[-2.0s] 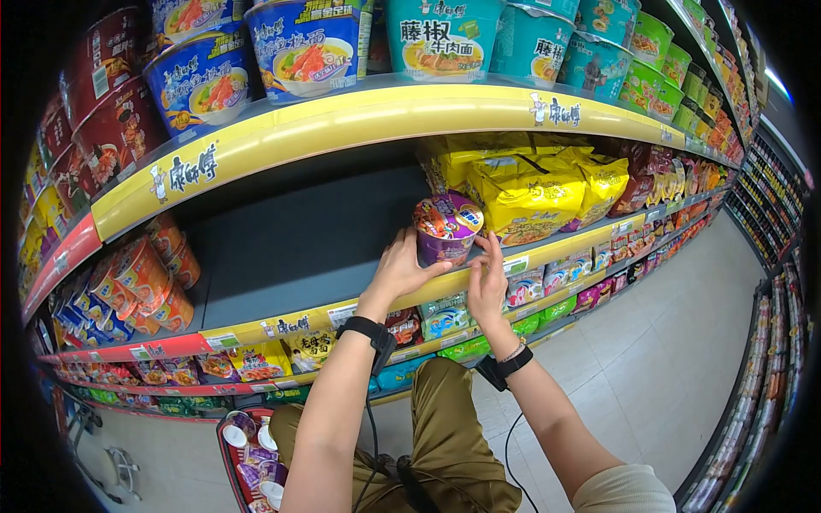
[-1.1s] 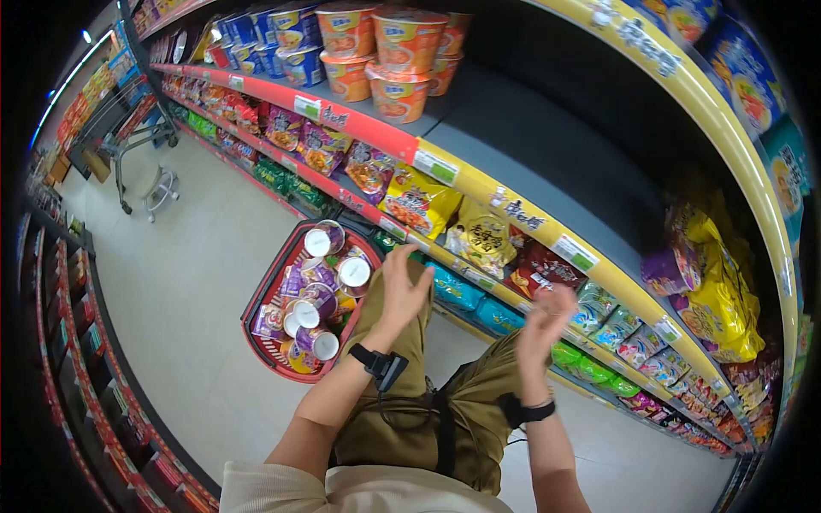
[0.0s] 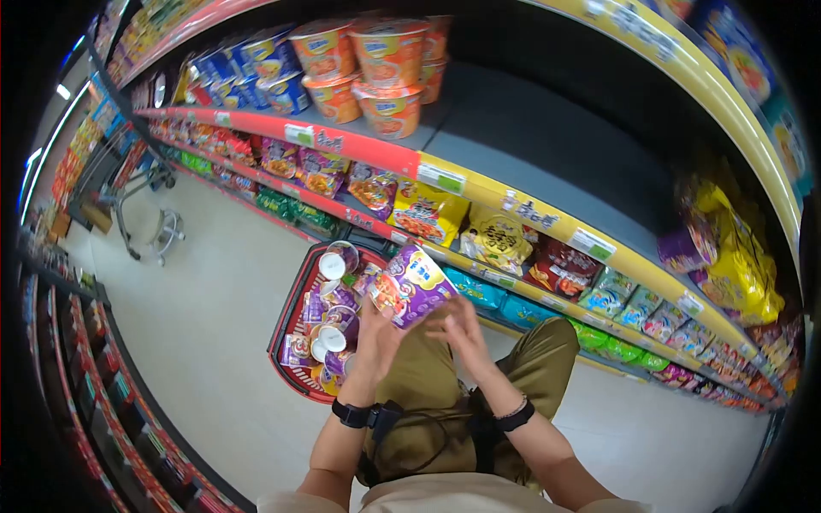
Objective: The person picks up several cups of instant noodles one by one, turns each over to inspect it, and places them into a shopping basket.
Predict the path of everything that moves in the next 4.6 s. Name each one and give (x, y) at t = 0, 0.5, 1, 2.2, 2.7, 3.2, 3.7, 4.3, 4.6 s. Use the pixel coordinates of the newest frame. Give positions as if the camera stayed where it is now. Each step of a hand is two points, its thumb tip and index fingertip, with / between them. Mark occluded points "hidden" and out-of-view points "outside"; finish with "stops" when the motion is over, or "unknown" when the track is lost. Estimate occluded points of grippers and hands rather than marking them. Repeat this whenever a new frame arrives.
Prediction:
purple instant noodle cup: (410, 286) (560, 323) (573, 331) (614, 354) (671, 335) (735, 223) (718, 221) stops
left hand: (390, 307)/(387, 279) (512, 324)/(538, 316) (506, 323)/(564, 346) (586, 399)/(574, 331) (644, 374)/(640, 303) (723, 258)/(721, 189) (703, 247)/(701, 190) (708, 259)/(705, 190) (677, 266)/(676, 194)
right hand: (448, 317)/(445, 295) (587, 330)/(597, 292) (602, 343)/(614, 307) (638, 362)/(624, 322) (675, 358)/(680, 309) (729, 250)/(748, 230) (721, 247)/(744, 239) (723, 247)/(743, 240) (699, 281)/(715, 272)

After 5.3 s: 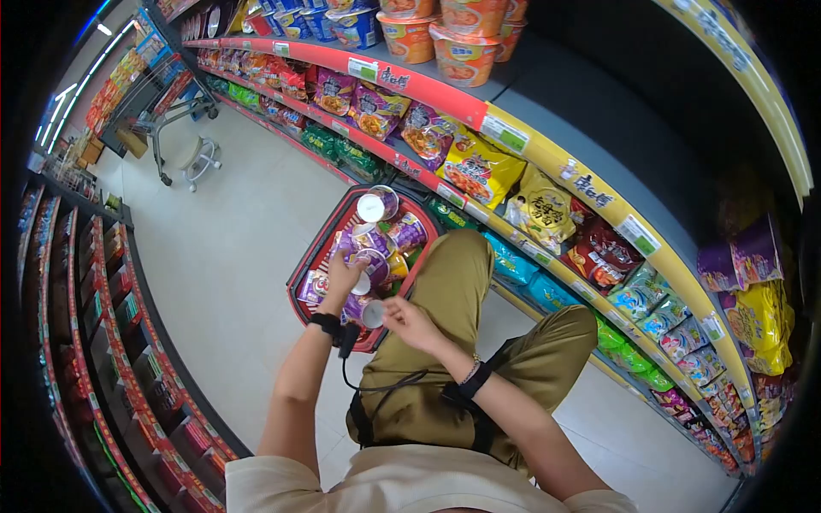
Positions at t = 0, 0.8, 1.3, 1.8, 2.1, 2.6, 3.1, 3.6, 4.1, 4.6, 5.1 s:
purple instant noodle cup: (355, 278) (424, 251) (561, 300) (594, 324) (609, 310) (710, 212) (699, 212) (701, 217) (701, 218) (700, 216) (692, 204)
left hand: (367, 259)/(345, 249) (425, 293)/(404, 244) (546, 330)/(536, 244) (580, 351)/(578, 256) (597, 356)/(591, 255) (700, 243)/(696, 171) (694, 241)/(679, 175) (690, 247)/(681, 183) (682, 255)/(677, 183) (676, 252)/(677, 176) (678, 247)/(677, 157)
right hand: (381, 315)/(380, 304) (444, 274)/(444, 254) (583, 319)/(569, 270) (610, 357)/(622, 286) (607, 354)/(627, 289) (696, 258)/(723, 248) (679, 262)/(693, 261) (680, 264)/(705, 256) (681, 267)/(704, 259) (686, 268)/(713, 254) (683, 271)/(704, 249)

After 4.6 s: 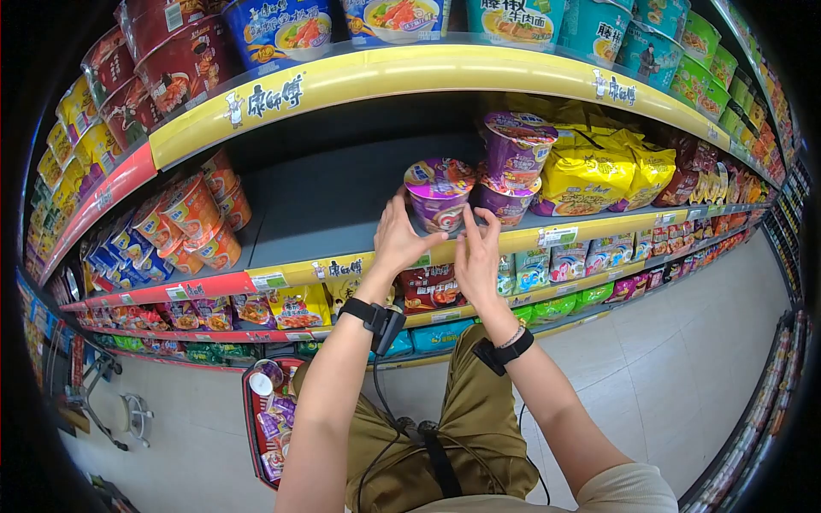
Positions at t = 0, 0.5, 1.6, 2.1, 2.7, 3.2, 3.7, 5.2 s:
purple instant noodle cup: (439, 194) (424, 193) (422, 189) (426, 188) (432, 189) (439, 190) (442, 194) (445, 198)
left hand: (446, 238)/(399, 187) (442, 234)/(384, 177) (442, 234)/(378, 174) (440, 233)/(378, 177) (448, 227)/(399, 186) (449, 225)/(404, 192) (452, 237)/(404, 196) (337, 310)/(296, 267)
right hand: (464, 239)/(473, 206) (465, 243)/(462, 212) (460, 250)/(456, 211) (459, 250)/(454, 210) (461, 247)/(460, 211) (465, 247)/(463, 218) (469, 247)/(475, 215) (463, 264)/(468, 246)

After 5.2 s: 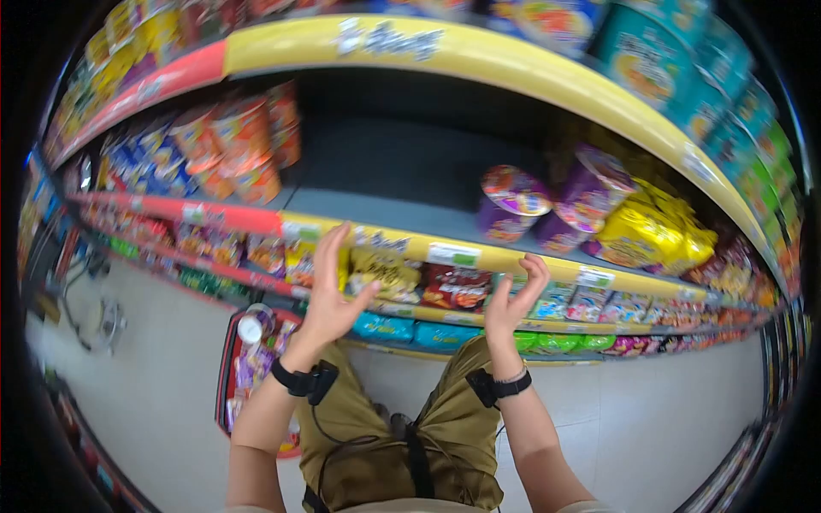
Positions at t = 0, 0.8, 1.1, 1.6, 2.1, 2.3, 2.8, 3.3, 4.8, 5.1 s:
purple instant noodle cup: (512, 204) (512, 204) (512, 204) (512, 204) (512, 204) (512, 204) (512, 204) (504, 203) (542, 188) (542, 188)
purple instant noodle cup: hidden (275, 413) (268, 399) (296, 349) (472, 249) (529, 176) (531, 164) (541, 157) stops
left hand: (373, 284)/(346, 227) (276, 404)/(288, 408) (268, 408)/(269, 405) (307, 379)/(274, 335) (472, 303)/(438, 224) (534, 226)/(502, 147) (537, 198)/(503, 141) (514, 224)/(481, 172) (279, 368)/(272, 363) (269, 414)/(253, 419)
right hand: (508, 276)/(520, 261) (287, 411)/(277, 407) (291, 403)/(280, 400) (325, 367)/(330, 332) (474, 304)/(511, 256) (534, 235)/(564, 203) (520, 237)/(552, 204) (513, 255)/(532, 226) (414, 258)/(412, 237) (274, 419)/(270, 405)

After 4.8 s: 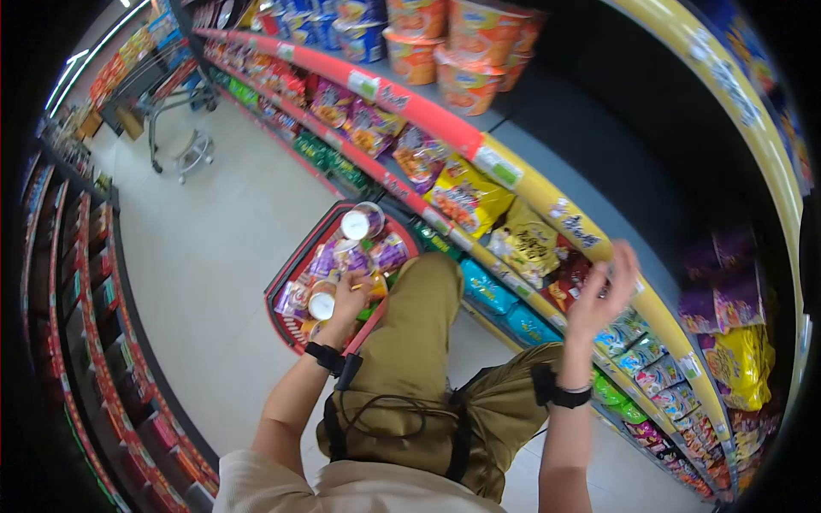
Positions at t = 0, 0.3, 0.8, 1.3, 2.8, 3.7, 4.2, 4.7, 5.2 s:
purple instant noodle cup: (294, 300) (294, 300) (295, 297) (295, 295) (488, 328) (504, 335) (489, 344) (501, 336) (661, 278)
left hand: (374, 282)/(368, 273) (328, 316)/(307, 311) (309, 308)/(277, 300) (306, 311)/(279, 293) (457, 306)/(464, 284) (460, 332)/(487, 317) (427, 314)/(478, 309) (452, 327)/(485, 316) (641, 328)/(650, 254)
right hand: (604, 265)/(614, 245) (342, 331)/(343, 314) (355, 317)/(349, 311) (357, 322)/(351, 316) (495, 372)/(503, 331) (466, 378)/(540, 357) (485, 397)/(538, 358) (506, 388)/(540, 348) (630, 328)/(683, 307)

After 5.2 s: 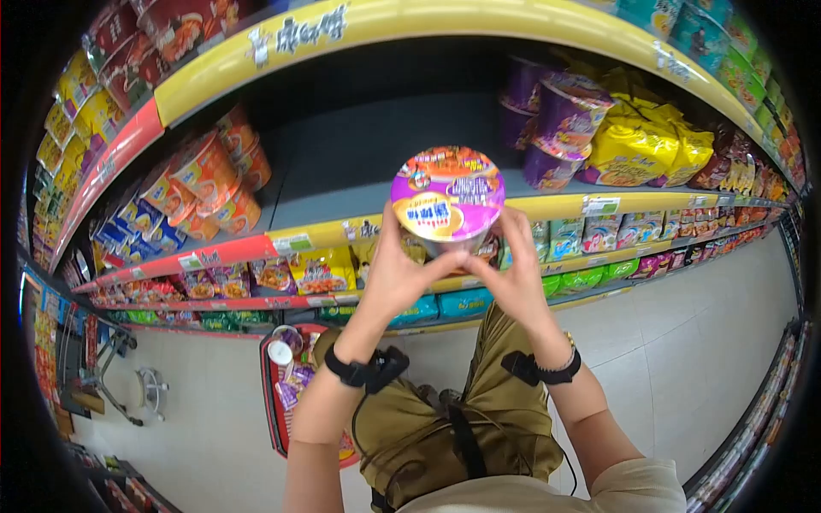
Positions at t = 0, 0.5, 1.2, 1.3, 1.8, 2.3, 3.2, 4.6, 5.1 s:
purple instant noodle cup: (446, 201) (484, 151) (489, 153) (490, 154) (488, 155) (486, 163) stops
purple instant noodle cup: (283, 346) (283, 346) (283, 346) (283, 346) (283, 346) (283, 346) (280, 344) (421, 329) (486, 125)
left hand: (462, 256)/(418, 196) (489, 189)/(451, 150) (494, 190)/(451, 150) (493, 190)/(449, 150) (484, 194)/(446, 151) (420, 277)/(400, 244) (297, 348)/(267, 345) (414, 369)/(366, 303) (509, 178)/(454, 113)
right hand: (464, 260)/(493, 197) (498, 196)/(519, 172) (507, 197)/(519, 175) (508, 197)/(520, 174) (512, 201)/(516, 177) (506, 200)/(510, 183) (319, 387)/(316, 397) (460, 307)/(416, 307) (533, 169)/(536, 140)

